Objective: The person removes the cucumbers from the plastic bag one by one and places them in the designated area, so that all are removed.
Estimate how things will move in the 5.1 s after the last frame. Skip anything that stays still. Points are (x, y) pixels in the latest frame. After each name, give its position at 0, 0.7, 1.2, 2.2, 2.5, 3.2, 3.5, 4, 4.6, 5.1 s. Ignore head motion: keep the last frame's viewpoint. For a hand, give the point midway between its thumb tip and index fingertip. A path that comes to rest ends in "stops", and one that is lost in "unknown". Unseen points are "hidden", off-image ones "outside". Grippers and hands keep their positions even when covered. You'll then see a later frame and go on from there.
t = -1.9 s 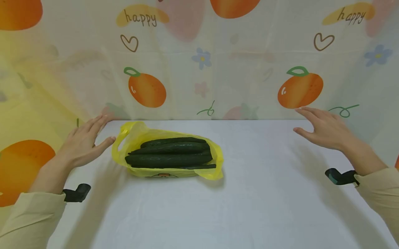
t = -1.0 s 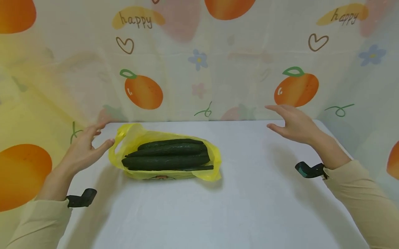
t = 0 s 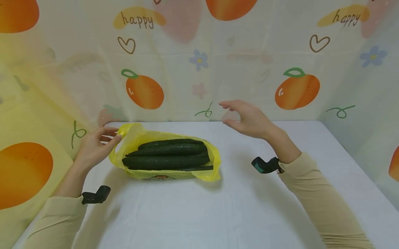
small dark green cucumber: (168, 150) (168, 150) (168, 150) (168, 150) (168, 150) (166, 150) (165, 148) (159, 142) (167, 128) (185, 121)
right hand: (219, 114) (184, 122) (165, 131) (164, 145) (166, 147) (166, 148) (166, 147) (164, 140) (176, 127) (195, 120)

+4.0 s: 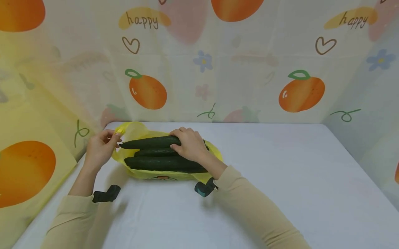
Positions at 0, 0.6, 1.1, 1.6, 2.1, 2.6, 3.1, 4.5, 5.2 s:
small dark green cucumber: (162, 142) (170, 129) (189, 122) (210, 125) (229, 128) (241, 130) (248, 132) (255, 138) (255, 137)
right hand: (167, 141) (180, 128) (199, 121) (218, 123) (235, 128) (247, 129) (254, 131) (259, 136) (257, 133)

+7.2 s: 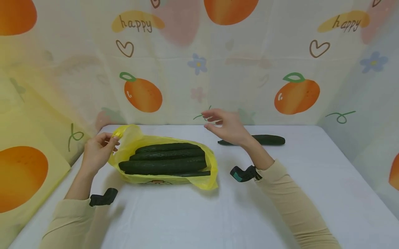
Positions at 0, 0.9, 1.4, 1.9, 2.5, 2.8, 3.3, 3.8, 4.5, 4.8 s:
long thick dark green cucumber: (163, 166) (163, 166) (163, 166) (163, 166) (163, 167) (163, 167) (163, 164) (162, 161) (154, 154) (149, 153)
right hand: (200, 121) (159, 145) (159, 156) (160, 164) (160, 166) (160, 166) (161, 163) (161, 159) (156, 155) (152, 154)

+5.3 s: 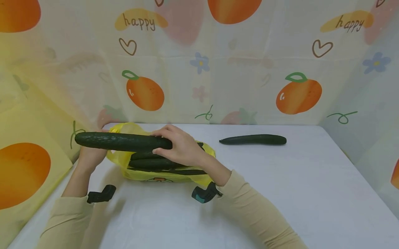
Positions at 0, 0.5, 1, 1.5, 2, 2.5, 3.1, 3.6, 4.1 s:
long thick dark green cucumber: (140, 143) (160, 130) (184, 128) (206, 125) (226, 126) (240, 133) (249, 142) (254, 146) (257, 146)
right hand: (150, 144) (168, 131) (187, 129) (207, 126) (225, 128) (238, 134) (247, 141) (252, 145) (255, 146)

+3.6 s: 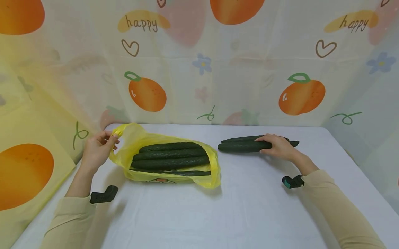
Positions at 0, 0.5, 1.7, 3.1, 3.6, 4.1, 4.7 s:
right hand: (254, 146) (257, 147) (256, 144) (234, 131) (216, 131) (193, 132) (163, 150)

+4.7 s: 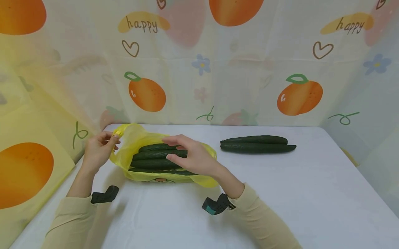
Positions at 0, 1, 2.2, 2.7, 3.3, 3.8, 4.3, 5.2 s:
long tapered dark green cucumber: (167, 164) (167, 164) (169, 165) (169, 165) (169, 163) (166, 158) (155, 154) (144, 154)
right hand: (163, 149) (167, 157) (167, 163) (167, 165) (168, 161) (168, 157) (159, 154) (153, 153)

